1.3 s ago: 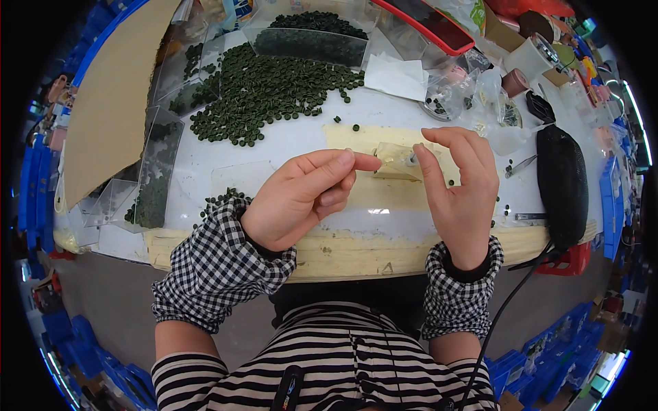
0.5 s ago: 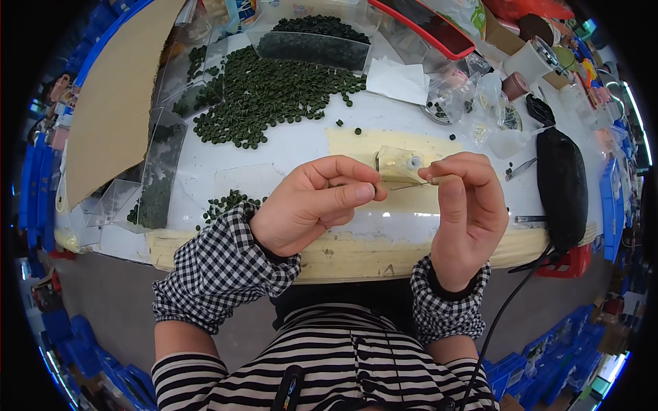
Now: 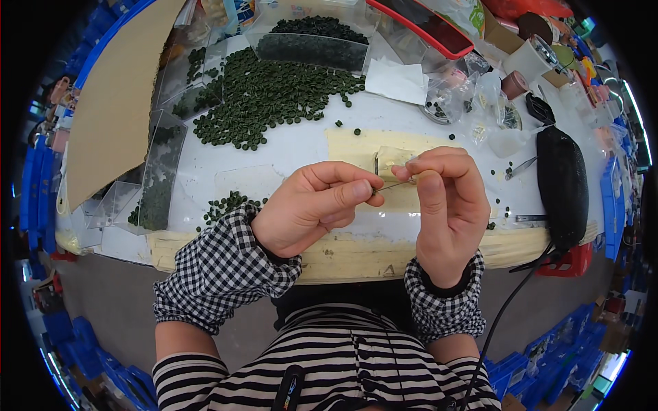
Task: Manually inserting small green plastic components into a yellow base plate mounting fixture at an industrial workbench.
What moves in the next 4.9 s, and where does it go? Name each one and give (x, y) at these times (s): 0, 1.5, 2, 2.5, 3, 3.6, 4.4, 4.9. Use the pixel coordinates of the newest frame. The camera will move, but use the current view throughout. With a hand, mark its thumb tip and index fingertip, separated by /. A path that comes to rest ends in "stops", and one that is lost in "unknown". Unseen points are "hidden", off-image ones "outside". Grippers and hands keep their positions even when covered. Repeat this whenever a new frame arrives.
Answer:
thin glue applicator stick: (405, 182) (423, 157) stops
small green plastic insert: hidden hidden (440, 201) (391, 199) (384, 193) hidden hidden hidden
left hand: (355, 184)/(375, 182) (352, 185)/(368, 176) (367, 203)/(371, 186) (367, 215)/(368, 196) (371, 203)/(370, 190) (367, 194)/(374, 182) (363, 203)/(371, 185) (363, 203)/(370, 183)
right hand: (415, 176)/(416, 166) (455, 209)/(462, 210) (439, 208)/(447, 203) (393, 207)/(396, 196) (386, 210)/(385, 192) (377, 211)/(381, 186) (376, 217)/(380, 190) (382, 215)/(384, 189)

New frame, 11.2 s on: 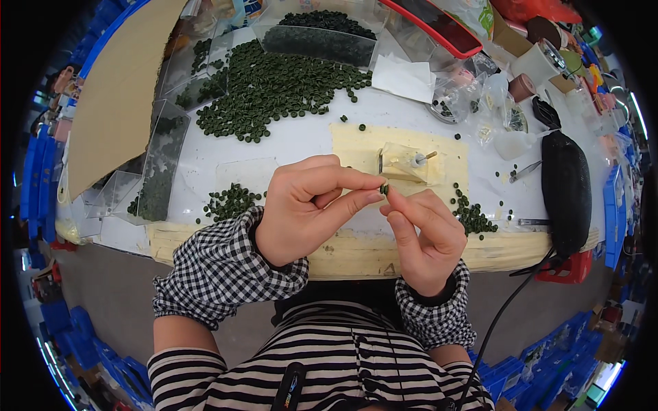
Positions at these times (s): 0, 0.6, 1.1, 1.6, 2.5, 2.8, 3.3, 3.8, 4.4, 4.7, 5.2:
round green plastic cap: (385, 189) (389, 186) (390, 183) (377, 177) (346, 189) stops
left hand: (366, 200)/(378, 180) (369, 207)/(387, 176) (365, 206)/(386, 174) (359, 189)/(369, 169) (323, 137)/(345, 135) (341, 147)/(366, 159) (252, 95)/(252, 137) (495, 292)/(467, 338) (508, 320)/(482, 358) stops

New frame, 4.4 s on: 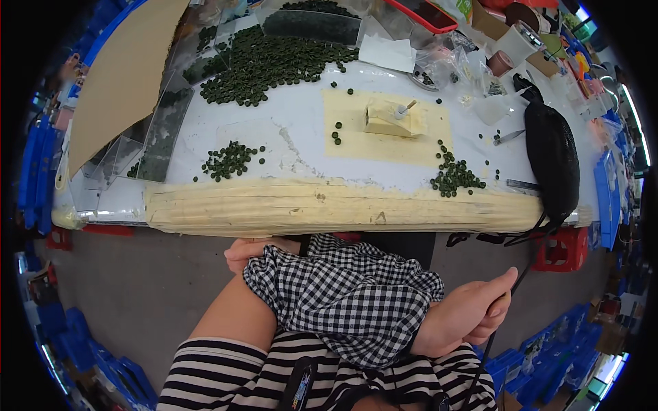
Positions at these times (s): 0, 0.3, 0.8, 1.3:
right hand: (247, 278)/(249, 290) (242, 279)/(243, 293) (237, 279)/(237, 293) (233, 276)/(233, 293)

